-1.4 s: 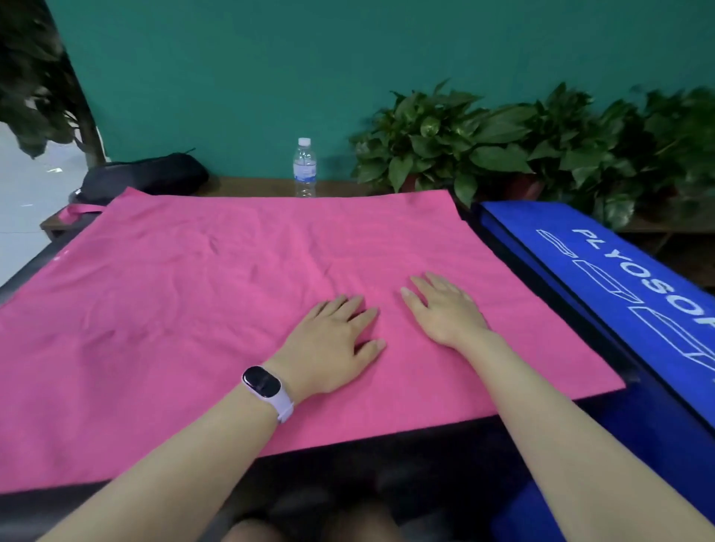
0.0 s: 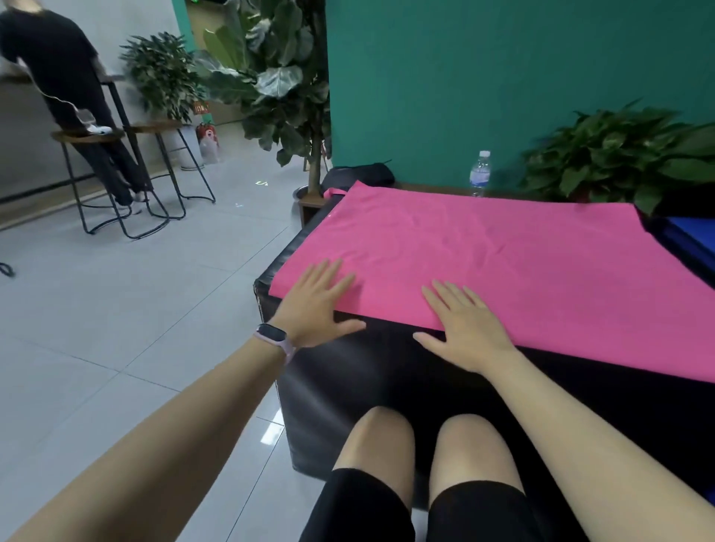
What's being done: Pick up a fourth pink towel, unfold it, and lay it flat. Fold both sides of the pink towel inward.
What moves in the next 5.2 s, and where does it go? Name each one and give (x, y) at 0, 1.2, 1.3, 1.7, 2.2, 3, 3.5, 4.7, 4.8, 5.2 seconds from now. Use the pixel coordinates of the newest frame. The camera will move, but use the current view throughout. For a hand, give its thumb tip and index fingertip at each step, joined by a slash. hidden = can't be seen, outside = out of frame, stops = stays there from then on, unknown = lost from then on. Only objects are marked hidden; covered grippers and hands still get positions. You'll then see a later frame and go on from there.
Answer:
pink towel: (486, 263) (484, 229) (484, 228) (493, 234) (485, 236) (481, 268) (464, 269) (456, 269) (457, 269) (466, 264)
left hand: (361, 321)/(353, 273) (298, 215)/(296, 220) (299, 202)/(299, 210) (322, 195)/(315, 200) (323, 215)/(317, 218) (285, 245)/(283, 247) (511, 278)/(516, 269) (533, 296)/(535, 278) stops
right hand: (419, 328)/(428, 285) (539, 252)/(544, 259) (541, 230)/(544, 240) (514, 215)/(514, 224) (503, 242)/(506, 245) (514, 271)/(514, 282) (517, 280)/(516, 277) (684, 398)/(685, 340) (704, 404)/(693, 341) outside

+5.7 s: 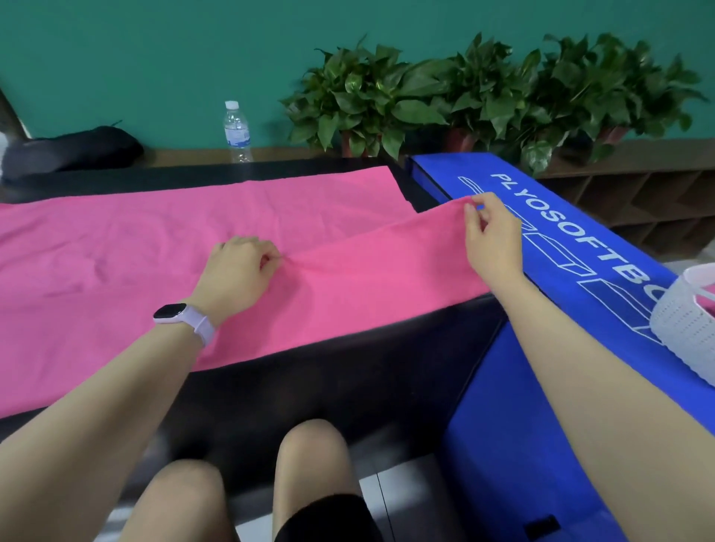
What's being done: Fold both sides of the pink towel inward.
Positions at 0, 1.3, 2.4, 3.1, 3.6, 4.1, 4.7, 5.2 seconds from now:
pink towel: (240, 268) (241, 290) (244, 261) (248, 260) (244, 262) (243, 265) (237, 264) (236, 261)
left hand: (274, 259)/(273, 266) (252, 240)/(245, 239) (243, 198)/(246, 211) (247, 192)/(237, 204) (252, 180)/(221, 195) (246, 188)/(218, 210) (232, 186)/(215, 205) (246, 195)/(218, 204)
right hand: (471, 206)/(466, 211) (422, 217)/(427, 224) (400, 189)/(397, 193) (398, 156)/(398, 160) (396, 178)/(397, 184) (397, 179)/(396, 184) (396, 175)/(396, 182) (333, 175)/(344, 163)

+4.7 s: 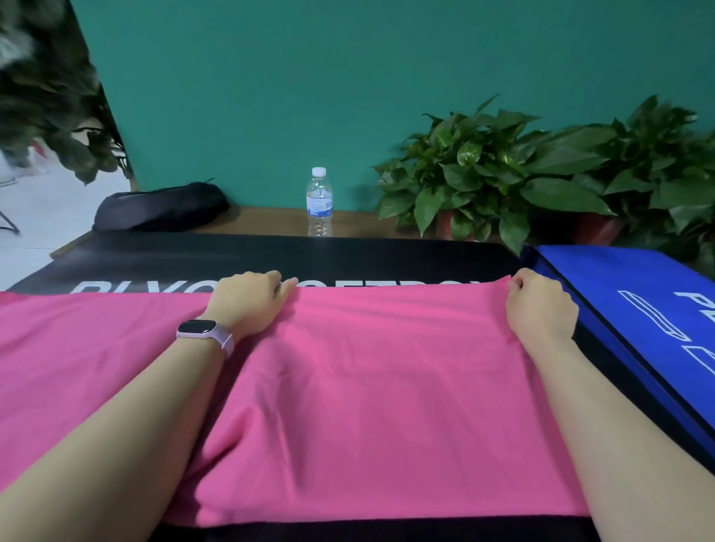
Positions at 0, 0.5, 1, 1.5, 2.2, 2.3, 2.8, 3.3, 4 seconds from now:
pink towel: (279, 386) (278, 385) (302, 389) (268, 368) (255, 447) (245, 457) (229, 510) (181, 497) (138, 499)
left hand: (294, 278)/(269, 299) (310, 291)/(274, 296) (349, 309)/(339, 292) (395, 376)/(389, 346) outside/(420, 514) outside outside outside outside
right hand: (523, 282)/(520, 291) (433, 279)/(450, 263) (459, 297)/(472, 280) (460, 307)/(455, 288) (571, 508)/(591, 447) (542, 500)/(559, 453) (118, 469)/(137, 446) outside outside

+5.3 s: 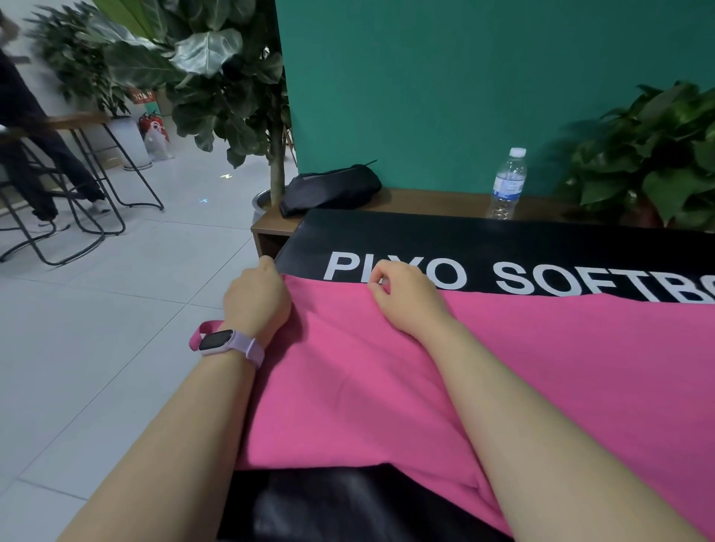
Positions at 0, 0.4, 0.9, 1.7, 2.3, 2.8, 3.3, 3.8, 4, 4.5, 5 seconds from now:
pink towel: (525, 380) (520, 377) (519, 380) (527, 391) (530, 391) (590, 418) (622, 431) (596, 414) stops
left hand: (268, 277)/(265, 277) (274, 274)/(265, 278) (256, 318)/(245, 338) (214, 376)/(212, 408) (203, 429)/(187, 446) (183, 463)/(158, 478) (151, 482)/(140, 454) (329, 425)/(300, 381) (303, 399)/(259, 369) (372, 322)/(350, 309) (344, 377)/(336, 338)
right hand: (379, 282)/(376, 289) (331, 309)/(312, 300) (318, 323)/(310, 296) (329, 315)/(314, 300) (329, 315)/(326, 311) (463, 418)/(447, 379) outside/(583, 438) (453, 452)/(451, 391) (436, 430)/(432, 380) (427, 345)/(431, 309) (407, 486)/(404, 407)

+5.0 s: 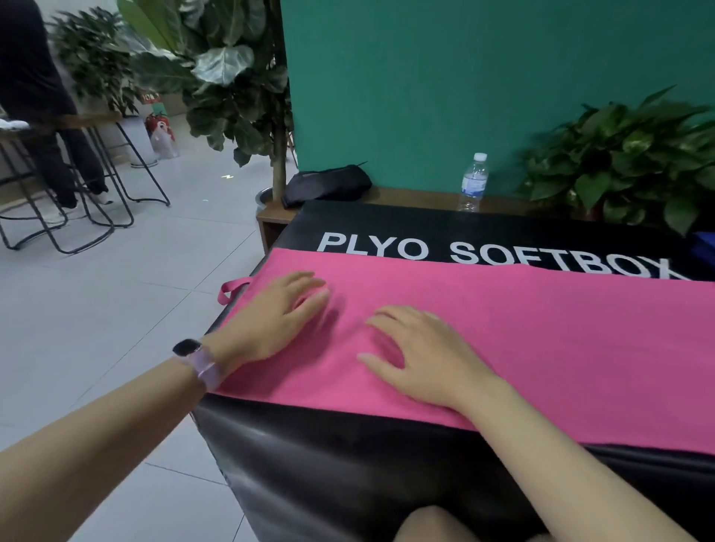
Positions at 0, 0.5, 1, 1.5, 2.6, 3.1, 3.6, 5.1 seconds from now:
pink towel: (497, 335) (503, 342) (500, 317) (485, 289) (475, 306) (465, 301) (420, 299) (430, 301)
left hand: (326, 296)/(324, 280) (247, 392)/(253, 355) (202, 294)/(204, 313) (252, 220)/(246, 226) (437, 268)/(437, 242) (400, 264)/(388, 250) (538, 272)/(523, 277) (504, 253)/(485, 264)
right hand: (363, 356)/(366, 321) (414, 422)/(396, 371) (471, 326)/(494, 352) (462, 245)/(484, 256) (455, 263)/(473, 273) (477, 266)/(470, 268) (627, 304)/(618, 298) (686, 276)/(678, 274)

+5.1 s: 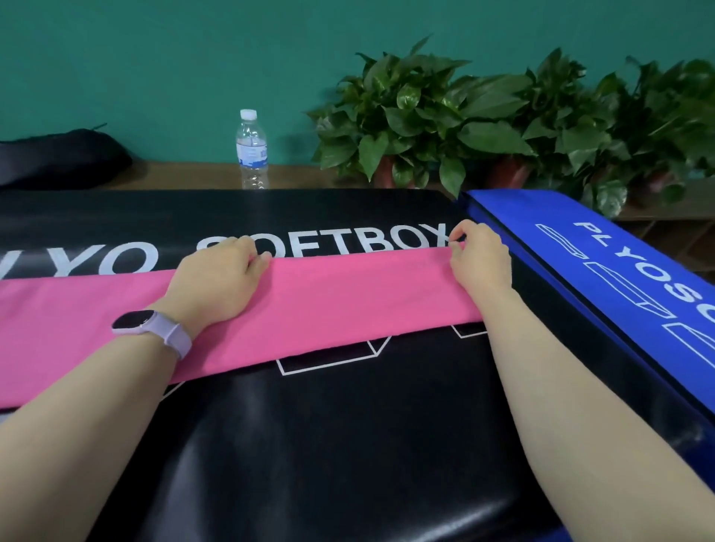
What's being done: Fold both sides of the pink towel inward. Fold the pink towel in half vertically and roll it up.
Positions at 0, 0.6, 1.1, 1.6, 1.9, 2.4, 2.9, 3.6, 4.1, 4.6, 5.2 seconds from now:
pink towel: (212, 318) (217, 318) (190, 319) (207, 317) (192, 343) (228, 461) (120, 523) (204, 413) (204, 364) (197, 331) (152, 298)
left hand: (265, 250)/(243, 269) (262, 252)/(243, 268) (261, 259)/(263, 252) (327, 297)/(295, 258) (336, 342)/(309, 288) (137, 499)/(79, 436) (140, 481)/(57, 420) (147, 298)/(148, 254) (123, 247)/(128, 222) (129, 256)/(120, 226) (97, 277)/(109, 287)
right hand: (458, 244)/(452, 243) (456, 241)/(458, 244) (283, 280)/(282, 268) (447, 265)/(459, 243) (444, 289)/(441, 252) (308, 445)/(295, 389) outside/(176, 451) (113, 328)/(147, 279) (126, 253)/(158, 222) (137, 239)/(160, 220) (116, 323)/(138, 277)

